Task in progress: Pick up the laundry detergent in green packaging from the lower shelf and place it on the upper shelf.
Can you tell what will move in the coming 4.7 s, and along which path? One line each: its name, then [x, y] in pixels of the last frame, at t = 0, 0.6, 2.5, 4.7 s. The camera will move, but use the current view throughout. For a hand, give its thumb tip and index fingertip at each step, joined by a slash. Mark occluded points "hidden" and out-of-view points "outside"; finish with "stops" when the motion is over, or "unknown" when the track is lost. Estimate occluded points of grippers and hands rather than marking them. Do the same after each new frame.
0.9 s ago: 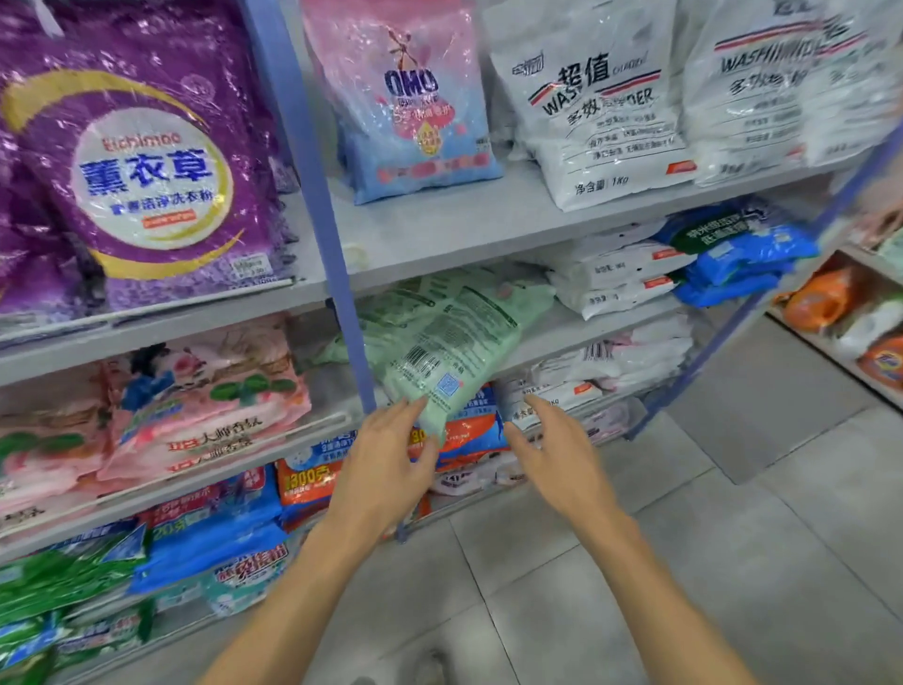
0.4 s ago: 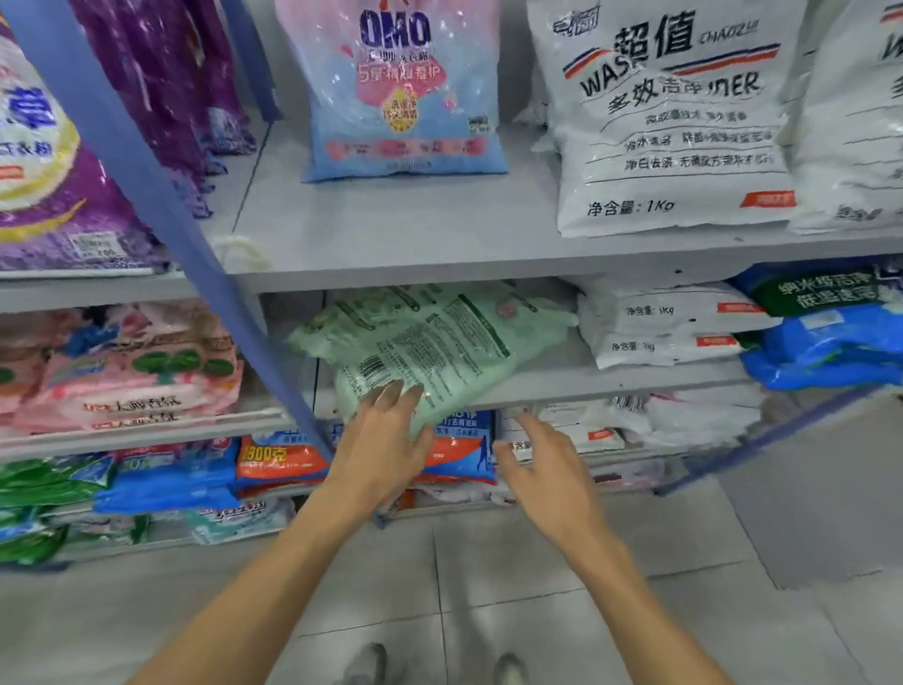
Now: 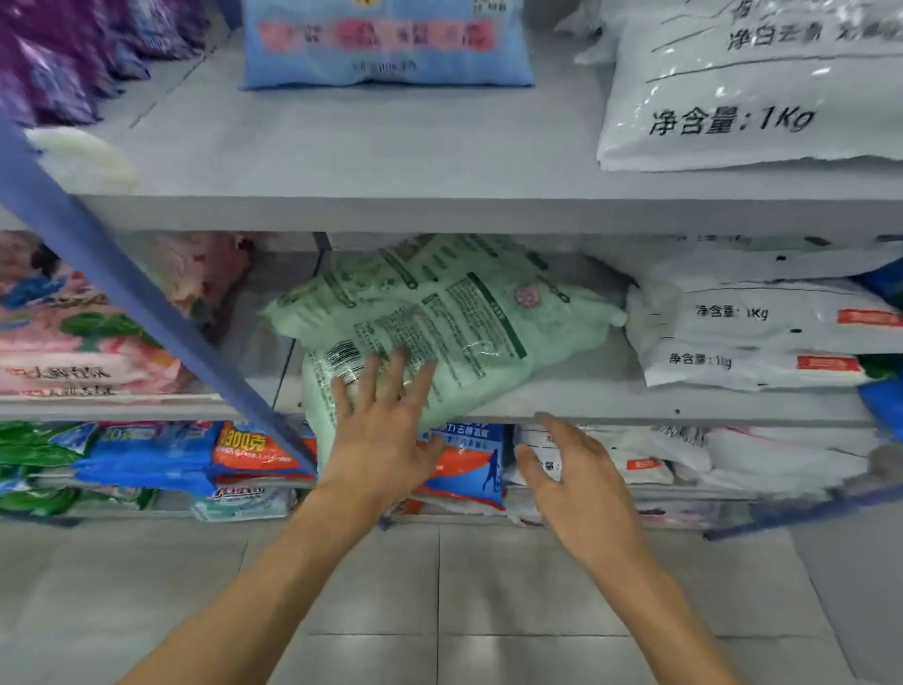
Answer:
green panda detergent bag: [444, 333] [433, 322] [450, 378] [456, 348]
left hand: [439, 427]/[424, 350] [414, 383]/[459, 312] [320, 311]/[327, 323] [351, 231]/[337, 239]
right hand: [523, 445]/[537, 405] [499, 429]/[505, 400] [508, 353]/[520, 399] [546, 253]/[554, 267]

